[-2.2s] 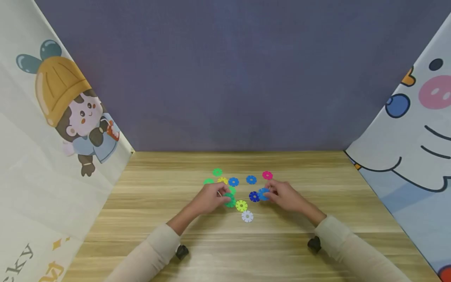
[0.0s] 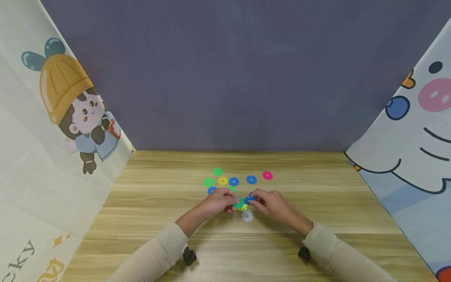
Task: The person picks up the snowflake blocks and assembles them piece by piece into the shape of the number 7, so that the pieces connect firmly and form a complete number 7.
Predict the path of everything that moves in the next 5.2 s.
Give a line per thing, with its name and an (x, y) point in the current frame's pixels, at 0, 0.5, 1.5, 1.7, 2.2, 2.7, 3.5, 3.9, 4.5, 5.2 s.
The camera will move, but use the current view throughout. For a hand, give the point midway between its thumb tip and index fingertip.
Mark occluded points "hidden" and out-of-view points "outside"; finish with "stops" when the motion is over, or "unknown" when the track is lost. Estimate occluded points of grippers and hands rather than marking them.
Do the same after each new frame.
blue snowflake block: (248, 201) (247, 201) (246, 200) (246, 200) (242, 200) stops
white snowflake block: (247, 216) (247, 216) (247, 216) (247, 216) (247, 216) (247, 216) (247, 215) (249, 214) (251, 201) (250, 200)
left hand: (241, 202) (242, 202) (242, 202) (241, 201) (238, 200) (232, 198) stops
right hand: (253, 204) (251, 204) (249, 205) (248, 205) (250, 206) (250, 217) (252, 218) (252, 217) (252, 204) (251, 202)

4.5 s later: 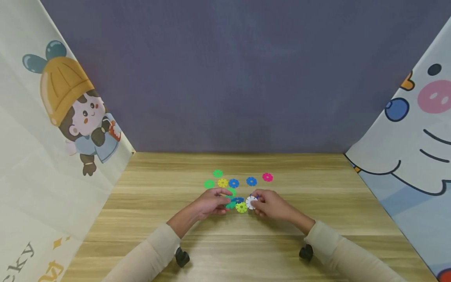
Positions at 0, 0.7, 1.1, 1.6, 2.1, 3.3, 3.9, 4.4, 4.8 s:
left hand: (233, 200) (234, 201) (235, 201) (236, 200) (236, 202) (240, 201) (248, 205) (253, 209) (249, 208)

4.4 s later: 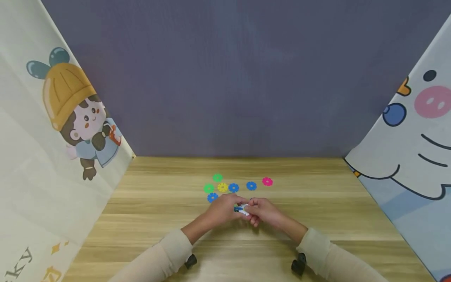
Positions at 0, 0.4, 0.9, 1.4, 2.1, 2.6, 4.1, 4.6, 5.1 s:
left hand: (252, 213) (248, 212) (245, 212) (244, 213) (243, 212) (243, 212) (245, 211) (245, 211) (244, 207)
right hand: (248, 212) (248, 211) (254, 203) (257, 202) (258, 203) (260, 203) (253, 210) (251, 211) (250, 207)

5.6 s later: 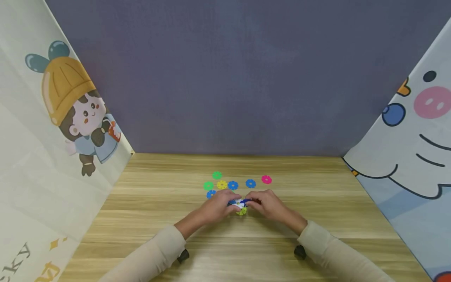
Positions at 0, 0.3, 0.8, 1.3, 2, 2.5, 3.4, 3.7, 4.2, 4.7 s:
pink snowflake block: (266, 179) (266, 179) (266, 179) (266, 179) (266, 179) (266, 180) (271, 182) (269, 187) (262, 194) (257, 200)
right hand: (247, 206) (248, 206) (254, 202) (259, 191) (268, 180) (268, 180) (272, 183) (271, 187) (263, 195) (258, 201)

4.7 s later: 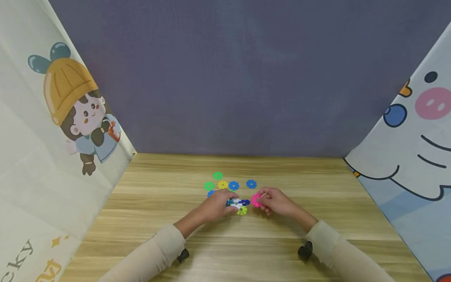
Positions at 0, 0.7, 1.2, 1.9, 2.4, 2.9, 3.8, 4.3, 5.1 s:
teal green snowflake block: (228, 204) (228, 203) (230, 203) (228, 214) (226, 221) (228, 230) (226, 237) (224, 238) (228, 239)
blue snowflake block: (232, 201) (232, 201) (233, 201) (232, 209) (232, 214) (233, 222) (228, 227) stops
white snowflake block: (237, 204) (238, 203) (239, 203) (240, 208) (240, 209) (238, 214) (230, 218) stops
dark blue snowflake block: (245, 202) (245, 201) (246, 201) (247, 203) (245, 203) (243, 206) (232, 208) stops
pink snowflake block: (257, 201) (254, 201) (253, 201) (252, 202) (251, 200) (247, 200) (234, 202) stops
left hand: (240, 206) (241, 205) (243, 204) (244, 207) (242, 203) (245, 201) (234, 204) stops
right hand: (258, 201) (256, 203) (254, 202) (255, 202) (253, 200) (249, 200) (244, 205) (241, 210) (249, 209)

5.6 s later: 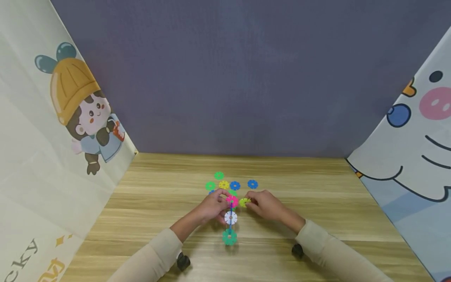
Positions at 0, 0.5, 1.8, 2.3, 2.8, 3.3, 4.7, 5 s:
right hand: (247, 205) (247, 206) (244, 205) (242, 205) (242, 205) (247, 198) (255, 185) (255, 185)

